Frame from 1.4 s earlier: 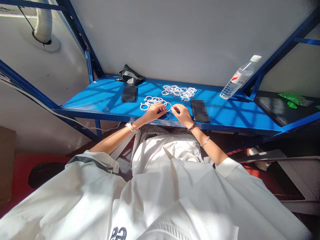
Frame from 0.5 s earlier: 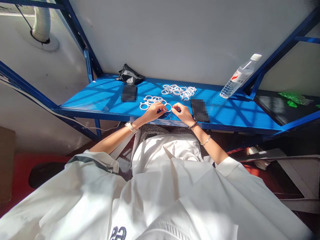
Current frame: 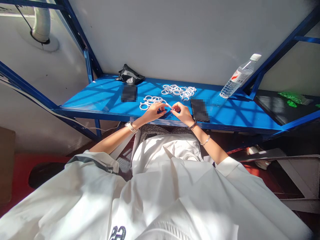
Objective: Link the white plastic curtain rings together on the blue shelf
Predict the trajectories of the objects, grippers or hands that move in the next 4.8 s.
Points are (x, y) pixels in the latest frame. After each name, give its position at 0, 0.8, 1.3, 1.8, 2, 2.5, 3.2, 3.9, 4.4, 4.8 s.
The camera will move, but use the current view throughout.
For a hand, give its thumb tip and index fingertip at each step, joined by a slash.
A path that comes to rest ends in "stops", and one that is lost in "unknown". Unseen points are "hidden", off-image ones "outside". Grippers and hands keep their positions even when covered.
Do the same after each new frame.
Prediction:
right hand: (170, 110)/(172, 110) (170, 111)/(169, 106) (170, 109)/(168, 109) (169, 110)/(168, 112) stops

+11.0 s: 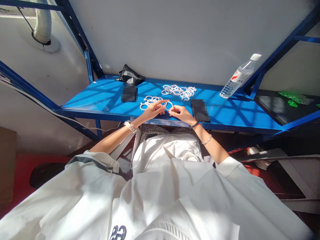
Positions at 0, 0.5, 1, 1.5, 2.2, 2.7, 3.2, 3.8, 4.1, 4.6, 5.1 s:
left hand: (166, 107)/(170, 101) (166, 107)/(168, 100) (167, 109)/(169, 102) (167, 111)/(168, 103) stops

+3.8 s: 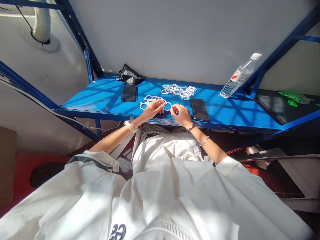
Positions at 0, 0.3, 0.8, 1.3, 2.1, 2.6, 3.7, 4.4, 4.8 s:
left hand: (166, 105)/(166, 106) (166, 105)/(165, 106) (165, 106)/(167, 104) (166, 106)/(166, 104) (167, 106)/(166, 104) (165, 105)/(167, 102) (166, 105)/(165, 110) stops

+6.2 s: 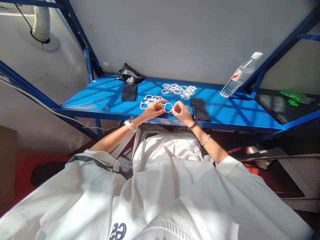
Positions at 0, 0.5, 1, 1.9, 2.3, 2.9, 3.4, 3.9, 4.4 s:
left hand: (166, 111)/(169, 103) (168, 110)/(168, 106) (168, 109)/(164, 113) (168, 108)/(164, 113) (168, 108)/(164, 113) (168, 108)/(165, 111) (166, 109)/(167, 108) (167, 112)/(168, 104) (168, 109)/(167, 108)

